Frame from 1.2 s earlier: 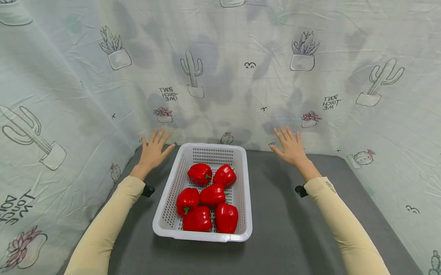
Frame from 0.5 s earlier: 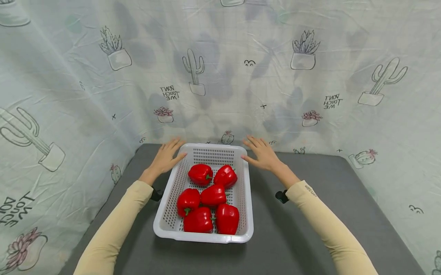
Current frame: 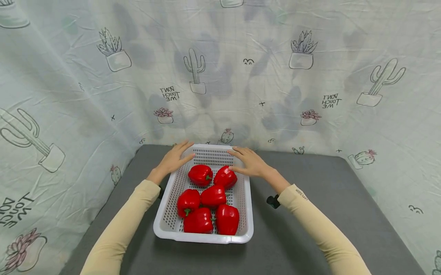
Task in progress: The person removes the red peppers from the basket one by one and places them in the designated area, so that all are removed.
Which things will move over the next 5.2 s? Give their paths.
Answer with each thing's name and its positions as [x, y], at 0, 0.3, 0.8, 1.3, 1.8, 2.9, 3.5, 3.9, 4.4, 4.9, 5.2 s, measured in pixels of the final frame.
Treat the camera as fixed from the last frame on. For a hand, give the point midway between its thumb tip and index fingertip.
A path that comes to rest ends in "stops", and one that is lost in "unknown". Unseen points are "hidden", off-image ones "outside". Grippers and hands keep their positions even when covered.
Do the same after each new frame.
red bell pepper: [225, 177] [225, 177] [225, 177] [225, 178] [225, 178] [225, 176] [229, 165] [239, 155] [256, 151] [274, 153] [283, 156]
right hand: [227, 161] [223, 167] [219, 176] [220, 177] [221, 178] [221, 177] [226, 165] [236, 155] [254, 150] [272, 152] [282, 155]

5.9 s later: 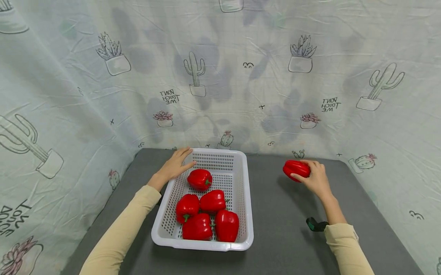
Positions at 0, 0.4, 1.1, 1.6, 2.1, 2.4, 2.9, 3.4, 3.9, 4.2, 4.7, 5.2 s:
red bell pepper: [296, 170] [300, 174] [303, 176] [301, 176] [300, 179] stops
right hand: [296, 169] [301, 172] [303, 175] [300, 173] [298, 175] [296, 175] [294, 176] [290, 175] [284, 169] [277, 166] [260, 164] [243, 165]

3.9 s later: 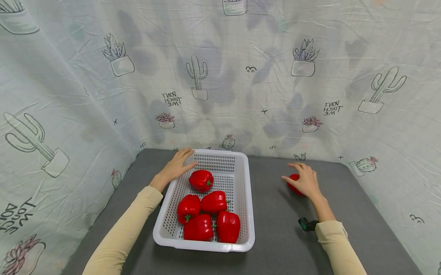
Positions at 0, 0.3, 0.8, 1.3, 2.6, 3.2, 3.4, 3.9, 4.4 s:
red bell pepper: [214, 202] [214, 202] [214, 202] [214, 202] [214, 202] [212, 203] [212, 203] [214, 201] [218, 192]
right hand: [285, 172] [278, 169] [261, 167] [244, 167] [207, 193] [206, 204] [206, 205] [207, 202] [211, 194]

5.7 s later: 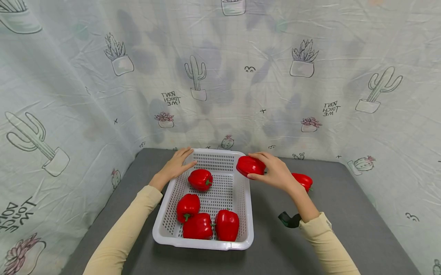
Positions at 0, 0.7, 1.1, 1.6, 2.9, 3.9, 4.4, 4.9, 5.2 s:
red bell pepper: [250, 167] [269, 170] [274, 174] [280, 179] [282, 182] stops
right hand: [247, 167] [266, 169] [271, 173] [277, 178] [279, 181] [275, 176] [264, 167] [251, 162] [242, 162]

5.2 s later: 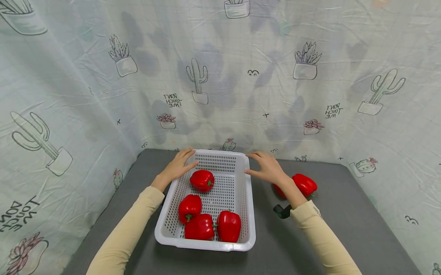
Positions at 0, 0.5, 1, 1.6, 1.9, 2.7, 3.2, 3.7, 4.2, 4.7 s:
red bell pepper: [202, 181] [202, 181] [202, 181] [202, 181] [202, 181] [202, 181] [203, 180] [202, 179] [205, 177] [211, 172]
right hand: [244, 164] [230, 164] [220, 163] [205, 165] [201, 165] [202, 174] [200, 176] [199, 176] [202, 174] [208, 169]

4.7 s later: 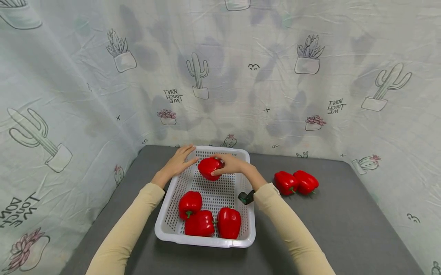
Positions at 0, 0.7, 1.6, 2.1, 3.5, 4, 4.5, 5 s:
red bell pepper: [211, 169] [219, 164] [240, 156] [254, 157] [266, 179] [266, 182] stops
right hand: [208, 166] [218, 162] [241, 155] [255, 157] [266, 179] stops

